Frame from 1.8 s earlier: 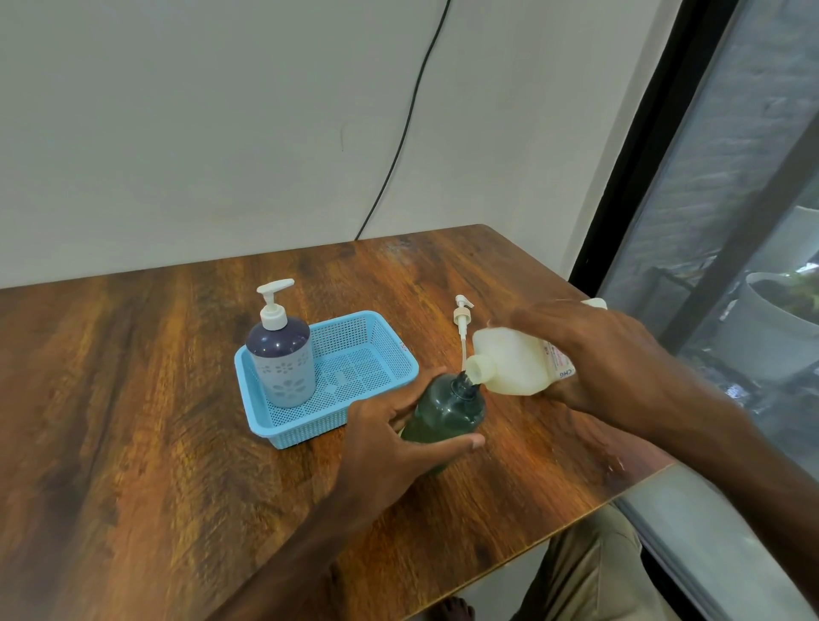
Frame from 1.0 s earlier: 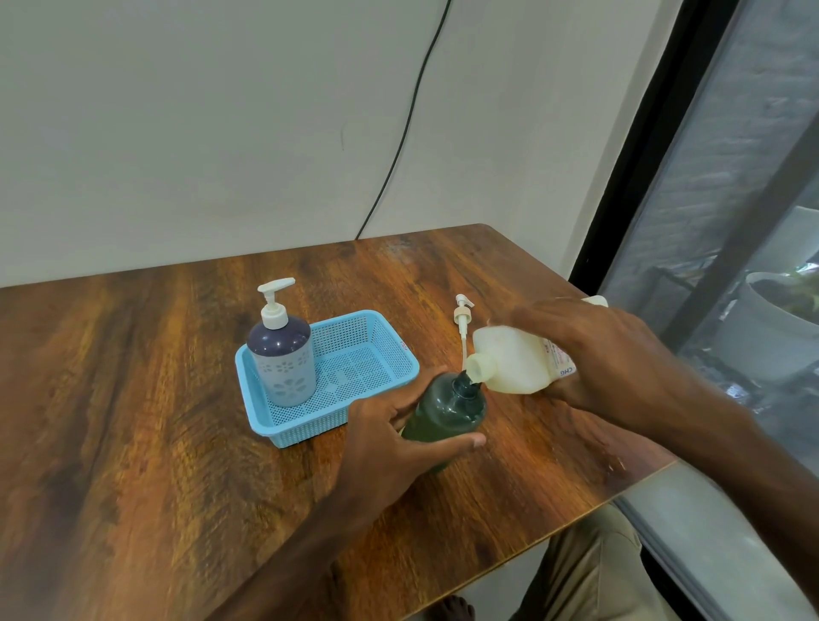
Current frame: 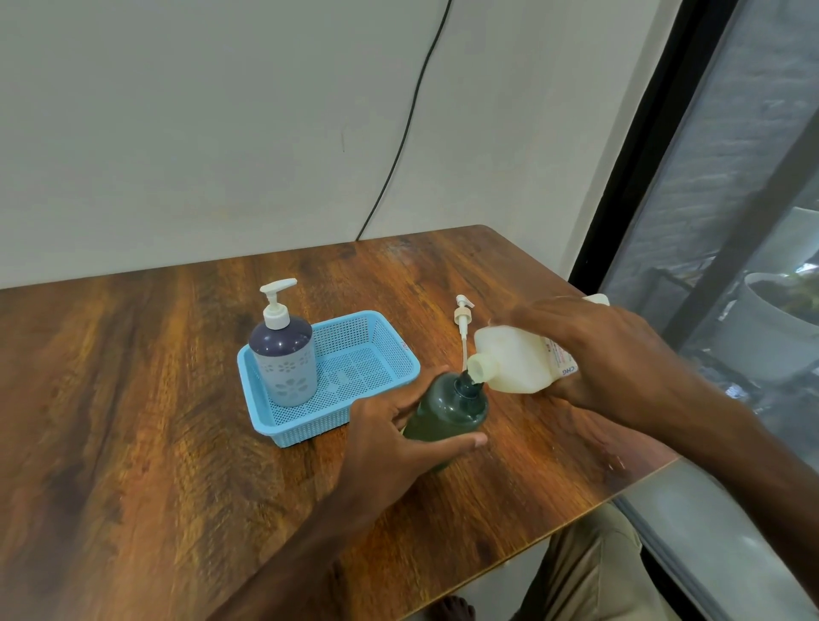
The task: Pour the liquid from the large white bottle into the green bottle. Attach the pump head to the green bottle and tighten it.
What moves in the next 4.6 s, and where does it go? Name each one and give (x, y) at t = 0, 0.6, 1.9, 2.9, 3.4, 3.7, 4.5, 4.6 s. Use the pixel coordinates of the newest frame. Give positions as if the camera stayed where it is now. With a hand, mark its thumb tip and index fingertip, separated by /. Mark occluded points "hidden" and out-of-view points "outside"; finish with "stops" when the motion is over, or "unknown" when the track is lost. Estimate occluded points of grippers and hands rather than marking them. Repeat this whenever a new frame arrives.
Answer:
large white plastic bottle: (532, 357) (533, 357) (555, 386) stops
green bottle: (447, 414) (447, 413) (425, 428) (474, 413) (478, 406) (461, 399) stops
green pump head: hidden hidden (460, 387) (441, 391) (410, 415) (401, 383) (461, 228) (473, 253)
left hand: (481, 436)/(449, 367) (482, 435)/(447, 364) (456, 461)/(417, 392) (441, 406)/(436, 384) (406, 421)/(397, 411) (408, 400)/(396, 365) (477, 245)/(457, 216) (484, 270)/(471, 238)
right hand: (532, 387)/(493, 320) (536, 387)/(496, 320) (545, 410)/(617, 341) (457, 435)/(494, 379) (462, 427)/(498, 372) (442, 419)/(484, 365) (440, 411)/(480, 355) (440, 410)/(479, 356)

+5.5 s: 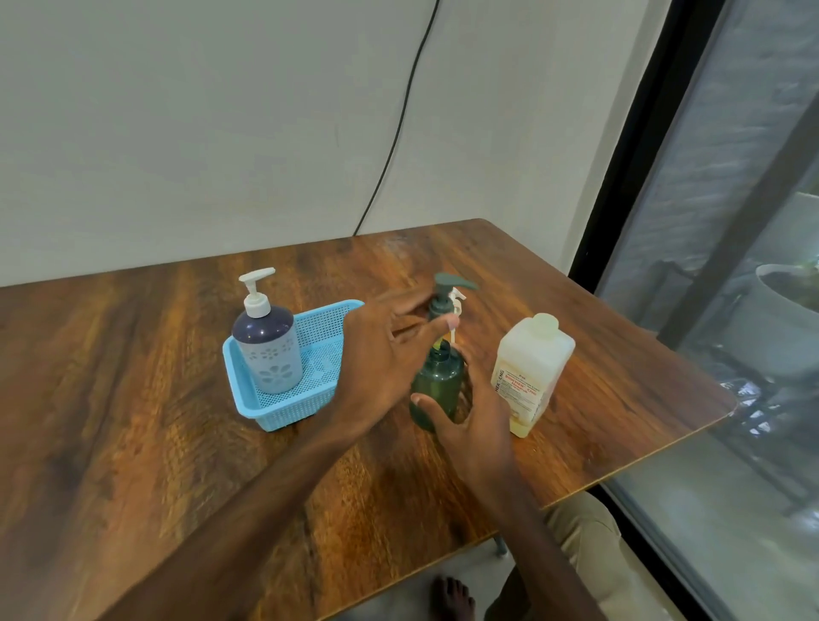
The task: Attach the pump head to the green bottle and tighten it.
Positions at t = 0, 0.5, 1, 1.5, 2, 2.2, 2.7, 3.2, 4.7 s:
green pump head: (442, 302) (442, 332) (440, 331) (440, 330) (442, 317) (444, 331) stops
left hand: (452, 315)/(448, 292) (446, 355)/(446, 325) (457, 349)/(435, 322) (452, 348)/(447, 325) (468, 333)/(434, 316) (466, 345)/(439, 327) (446, 355)/(449, 326) (463, 348)/(442, 323) (437, 359)/(438, 328)
right hand: (417, 392)/(450, 345) (419, 397)/(454, 342) (419, 392)/(457, 341) (419, 391)/(455, 341) (419, 387)/(463, 334) (419, 391)/(457, 340) stops

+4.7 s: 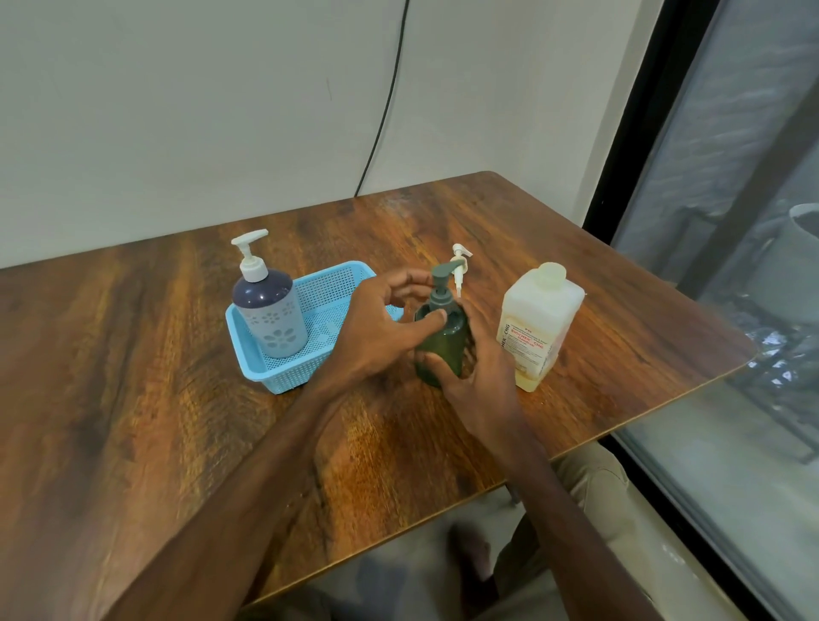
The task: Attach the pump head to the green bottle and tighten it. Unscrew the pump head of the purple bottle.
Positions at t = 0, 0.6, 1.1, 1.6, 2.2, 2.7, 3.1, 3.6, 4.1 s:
green bottle: (443, 343) (441, 345) (440, 344) (440, 343) (434, 332) (323, 274) (328, 285) stops
green pump head: (442, 284) (442, 286) (442, 286) (445, 287) (444, 274) (325, 221) (332, 239) (329, 238) (325, 237)
purple bottle with white label: (271, 314) (271, 314) (271, 314) (271, 314) (271, 314) (271, 314) (273, 307) (315, 283) (433, 363)
white pump head with wide nozzle: (251, 257) (251, 257) (251, 257) (251, 257) (251, 257) (251, 257) (256, 260) (295, 208) (442, 309)
left hand: (440, 315)/(440, 283) (464, 311)/(446, 275) (467, 303)/(448, 268) (455, 305)/(457, 292) (381, 311)/(377, 285) (281, 293)/(220, 262) (297, 309)/(248, 270) (344, 289)/(287, 232) (439, 323)/(446, 299)
right hand: (424, 350)/(459, 294) (427, 355)/(456, 302) (426, 352)/(460, 299) (422, 349)/(455, 295) (414, 343)/(454, 284) (310, 291)/(339, 238) (311, 296)/(347, 255) (335, 340)/(362, 260) (406, 388)/(433, 326)

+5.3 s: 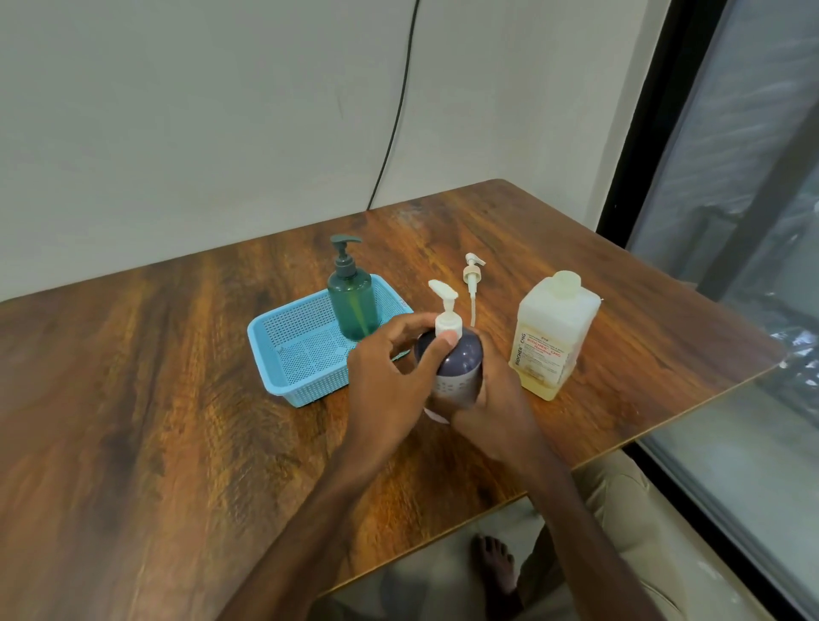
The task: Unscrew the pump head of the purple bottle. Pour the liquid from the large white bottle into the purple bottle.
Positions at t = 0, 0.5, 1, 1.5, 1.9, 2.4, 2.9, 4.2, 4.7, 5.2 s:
purple bottle with white label: (452, 370) (459, 371) (454, 372) (450, 373) (452, 375) (450, 373) (479, 381) (466, 373) (456, 369) (462, 367)
white pump head with wide nozzle: (448, 315) (450, 316) (449, 315) (437, 271) (444, 290) (373, 121) (443, 294) (429, 342) stops
left hand: (451, 331)/(442, 317) (473, 331)/(473, 314) (482, 327)/(452, 301) (449, 288)/(437, 260) (454, 309)/(441, 282) (380, 123)/(394, 145) (453, 299)/(438, 307) (442, 343)/(440, 319) (481, 379)/(453, 315) (489, 382)/(456, 309)
right hand: (420, 395)/(448, 331) (424, 404)/(449, 332) (420, 403)/(450, 330) (422, 402)/(453, 332) (422, 401)/(451, 331) (425, 405)/(453, 331) (455, 414)/(481, 345) (438, 401)/(466, 336) (526, 396)/(540, 369) (507, 358)/(585, 328)

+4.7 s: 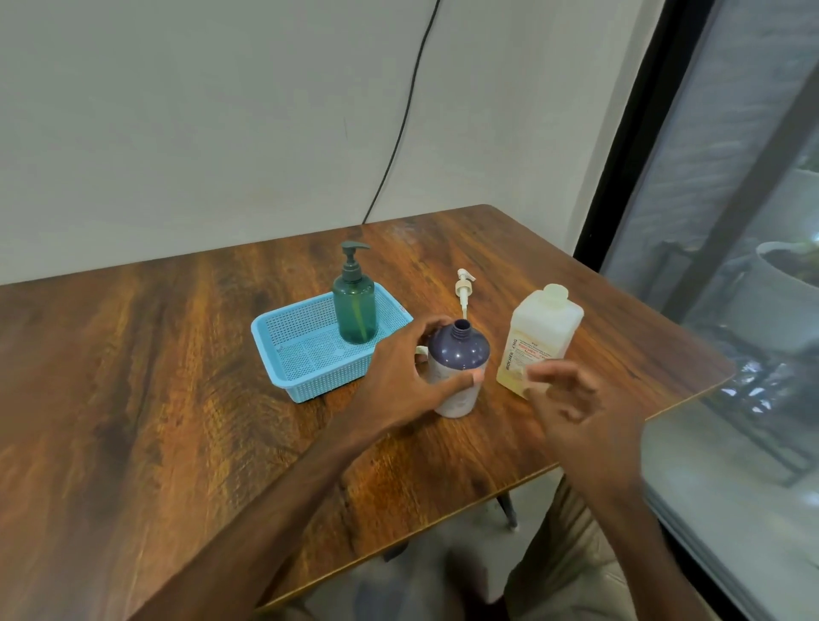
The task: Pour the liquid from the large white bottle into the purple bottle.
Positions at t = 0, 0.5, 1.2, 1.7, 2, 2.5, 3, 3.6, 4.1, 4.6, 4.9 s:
large white plastic bottle: (539, 341) (540, 340) (539, 334) (549, 319) (548, 321) (550, 316) (550, 316) (553, 310) (549, 306) stops
purple bottle with white label: (457, 369) (461, 368) (465, 365) (466, 353) stops
right hand: (520, 392)/(533, 369) (500, 362)/(569, 338) (509, 370)/(549, 330) (547, 356)/(564, 284) (552, 356)/(561, 283) (554, 354)/(558, 276) (555, 353)/(554, 275) (560, 341)/(551, 268) (563, 331)/(549, 262) (561, 327)/(544, 259) (558, 323)/(541, 260)

